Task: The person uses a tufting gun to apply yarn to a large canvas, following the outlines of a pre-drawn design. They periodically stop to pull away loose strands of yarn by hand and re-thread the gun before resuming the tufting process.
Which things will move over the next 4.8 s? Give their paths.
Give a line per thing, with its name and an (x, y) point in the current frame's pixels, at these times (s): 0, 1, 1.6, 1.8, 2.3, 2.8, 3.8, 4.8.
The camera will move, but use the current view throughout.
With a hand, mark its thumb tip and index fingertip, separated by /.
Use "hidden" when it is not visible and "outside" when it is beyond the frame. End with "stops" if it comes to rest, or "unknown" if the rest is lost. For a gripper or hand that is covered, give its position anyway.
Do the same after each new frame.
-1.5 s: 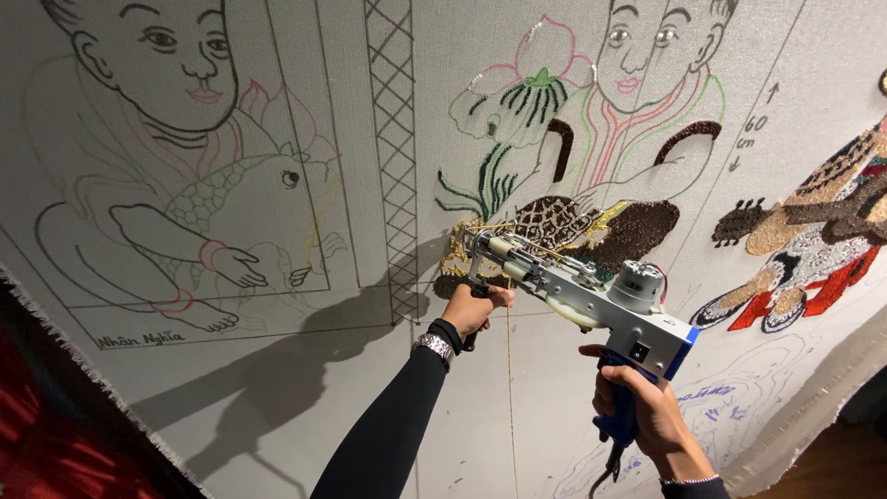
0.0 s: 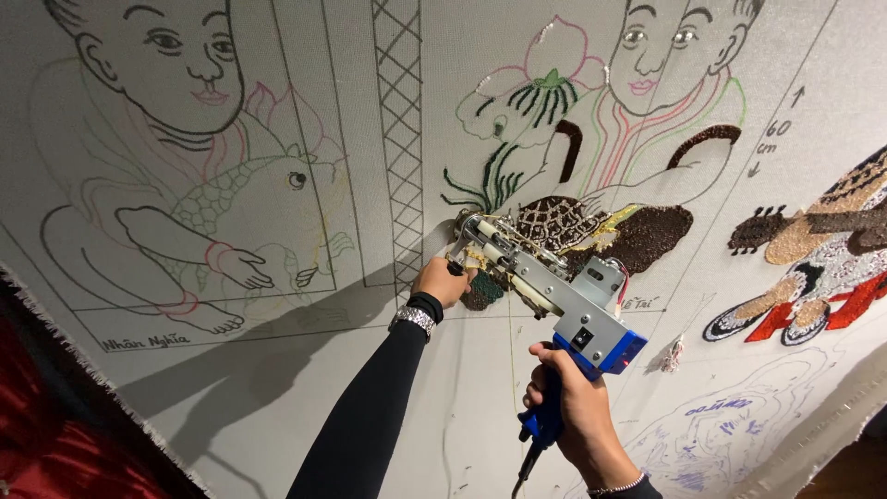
silver and blue tufting gun: (571, 305) (597, 310) (650, 312) (665, 315) (665, 315) (673, 321) (649, 333) (645, 330)
left hand: (472, 272)/(465, 287) (508, 289)/(497, 287) (544, 284)/(544, 284) (495, 246)/(495, 265) (466, 248)/(469, 254) (465, 231)/(451, 239) (550, 312)/(546, 304) (548, 316)/(541, 307)
right hand: (545, 354)/(535, 353) (587, 370)/(563, 358) (661, 387)/(623, 363) (679, 387)/(640, 363) (682, 390)/(645, 365) (688, 396)/(654, 372) (664, 406)/(627, 384) (658, 403)/(623, 380)

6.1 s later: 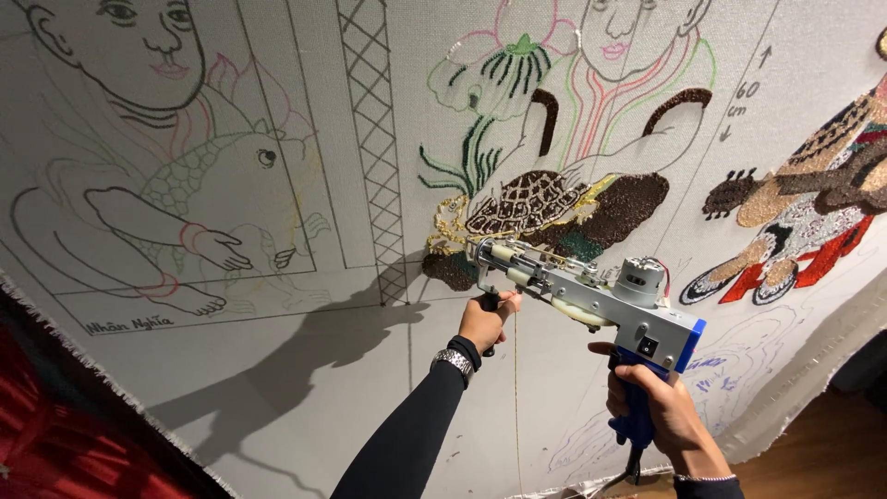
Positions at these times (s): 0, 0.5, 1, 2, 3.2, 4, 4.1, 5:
silver and blue tufting gun: (610, 305) (611, 309) (619, 308) (613, 315) (610, 327) (600, 321) (599, 320) (598, 327)
left hand: (519, 299)/(518, 298) (520, 302)/(521, 301) (529, 302)/(529, 303) (525, 311)/(524, 314) (516, 311)/(524, 321) (506, 303)/(510, 302) (502, 305)/(506, 305) (502, 330)/(514, 336)
right hand: (620, 369)/(593, 350) (624, 368)/(596, 347) (634, 368)/(608, 345) (626, 376)/(600, 351) (625, 382)/(601, 363) (633, 357)/(608, 348) (634, 356)/(609, 349) (649, 357)/(632, 380)

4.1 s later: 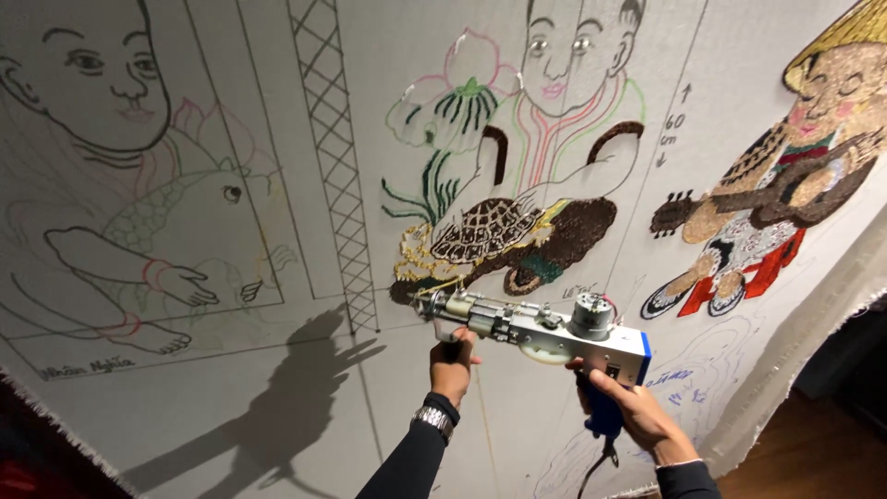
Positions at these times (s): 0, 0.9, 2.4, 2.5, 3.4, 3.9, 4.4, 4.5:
silver and blue tufting gun: (560, 341) (559, 348) (630, 331) (633, 332) (631, 323) (628, 320) (593, 305) (582, 303)
left hand: (470, 332)/(474, 332) (471, 356)/(483, 362) (538, 317)/(535, 319) (542, 317)/(539, 321) (543, 315)/(541, 318) (542, 315)/(540, 320) (525, 305)/(521, 310) (518, 300)/(515, 311)
right hand: (591, 373)/(571, 368) (605, 374)/(594, 398) (642, 373)/(619, 371) (644, 372)/(623, 372) (641, 359)/(618, 359) (638, 355)/(616, 354) (602, 345)/(605, 358) (589, 345)/(591, 350)

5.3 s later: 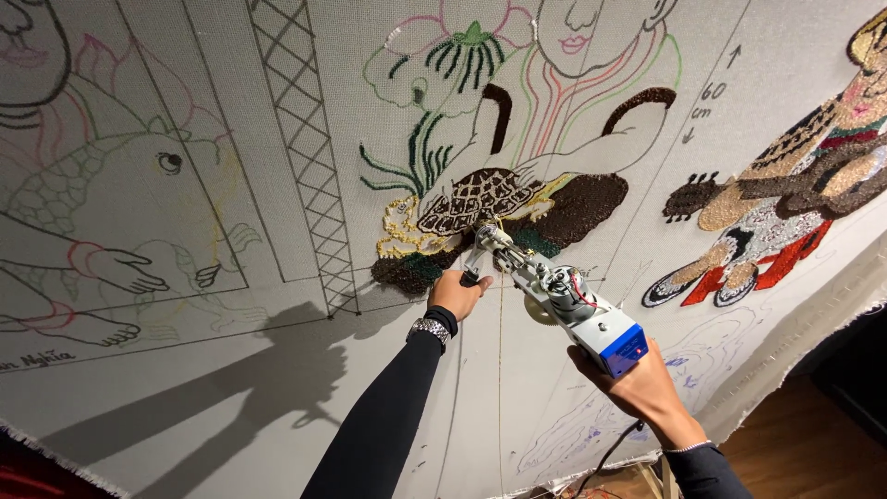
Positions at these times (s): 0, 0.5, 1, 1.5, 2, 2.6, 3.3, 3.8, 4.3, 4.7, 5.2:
silver and blue tufting gun: (561, 295) (559, 296) (560, 296) (565, 300) (634, 327) (648, 331) (631, 335) (621, 326) (621, 323) (611, 316) (569, 302)
left hand: (492, 281)/(476, 297) (490, 281)/(475, 297) (491, 279)/(472, 293) (493, 284)/(476, 298) (540, 307)/(546, 309) (546, 310)/(546, 308) (533, 326)/(535, 326) (532, 316)/(529, 321) (535, 320)/(523, 324) (532, 308)/(517, 314) (516, 281)/(511, 294)
right hand: (575, 353)/(582, 339) (571, 354)/(577, 339) (570, 356)/(581, 333) (576, 358)/(589, 335) (649, 377)/(629, 354) (667, 386)/(633, 365) (648, 385)/(624, 395) (634, 374)/(608, 374) (633, 371)/(606, 368) (617, 360)/(599, 366) (568, 352)/(572, 352)

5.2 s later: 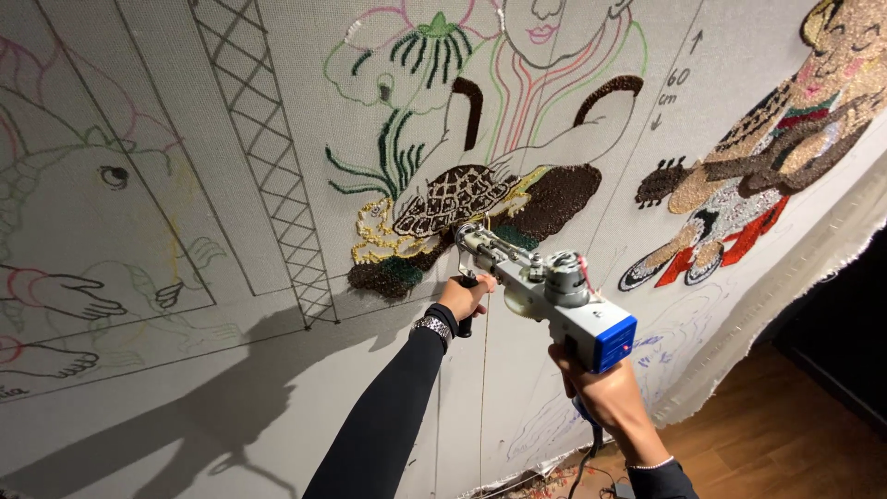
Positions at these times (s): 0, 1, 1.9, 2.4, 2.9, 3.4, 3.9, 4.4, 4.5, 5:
silver and blue tufting gun: (550, 298) (548, 300) (622, 318) (641, 325) (647, 332) (645, 334) (634, 335) (620, 326) (619, 324) (611, 315)
left hand: (495, 279)/(491, 293) (490, 273)/(490, 280) (530, 300)/(527, 307) (469, 257)/(461, 256) (467, 239)/(462, 241) (479, 264)/(472, 267) (501, 317)/(498, 296) (528, 311)/(524, 313) (526, 311)/(522, 313) (522, 305)/(513, 311)
right hand: (555, 352)/(559, 351) (550, 350)/(548, 344) (644, 370)/(608, 361) (662, 379)/(624, 366) (665, 386)/(627, 370) (666, 389)/(630, 378) (657, 388)/(630, 394) (637, 376)/(599, 369) (636, 374)/(601, 366) (630, 363)/(592, 360)

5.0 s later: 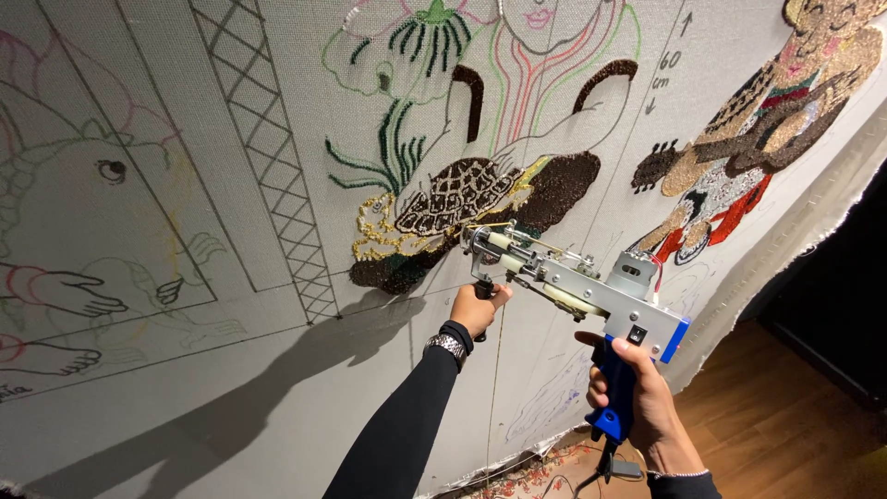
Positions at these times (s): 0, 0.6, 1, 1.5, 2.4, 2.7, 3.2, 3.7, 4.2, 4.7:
silver and blue tufting gun: (599, 295) (533, 284) (538, 297) (539, 294) (536, 295) (538, 296) (539, 296) (540, 293) (579, 309) (630, 315)
left hand: (512, 290)/(503, 297) (469, 272)/(457, 276) (429, 268)/(419, 265) (418, 263)/(414, 261) (419, 269)/(412, 262) (423, 268)/(416, 260) (423, 265)/(418, 259) (426, 267)/(419, 259) (481, 289)/(479, 277) (529, 299)/(536, 302)
right hand: (619, 340)/(582, 340) (527, 334)/(528, 350) (530, 336)/(505, 346) (532, 328)/(509, 346) (525, 336)/(504, 352) (529, 335)/(506, 351) (529, 334)/(507, 350) (532, 332)/(509, 350) (589, 357)/(548, 355) (659, 369)/(611, 369)

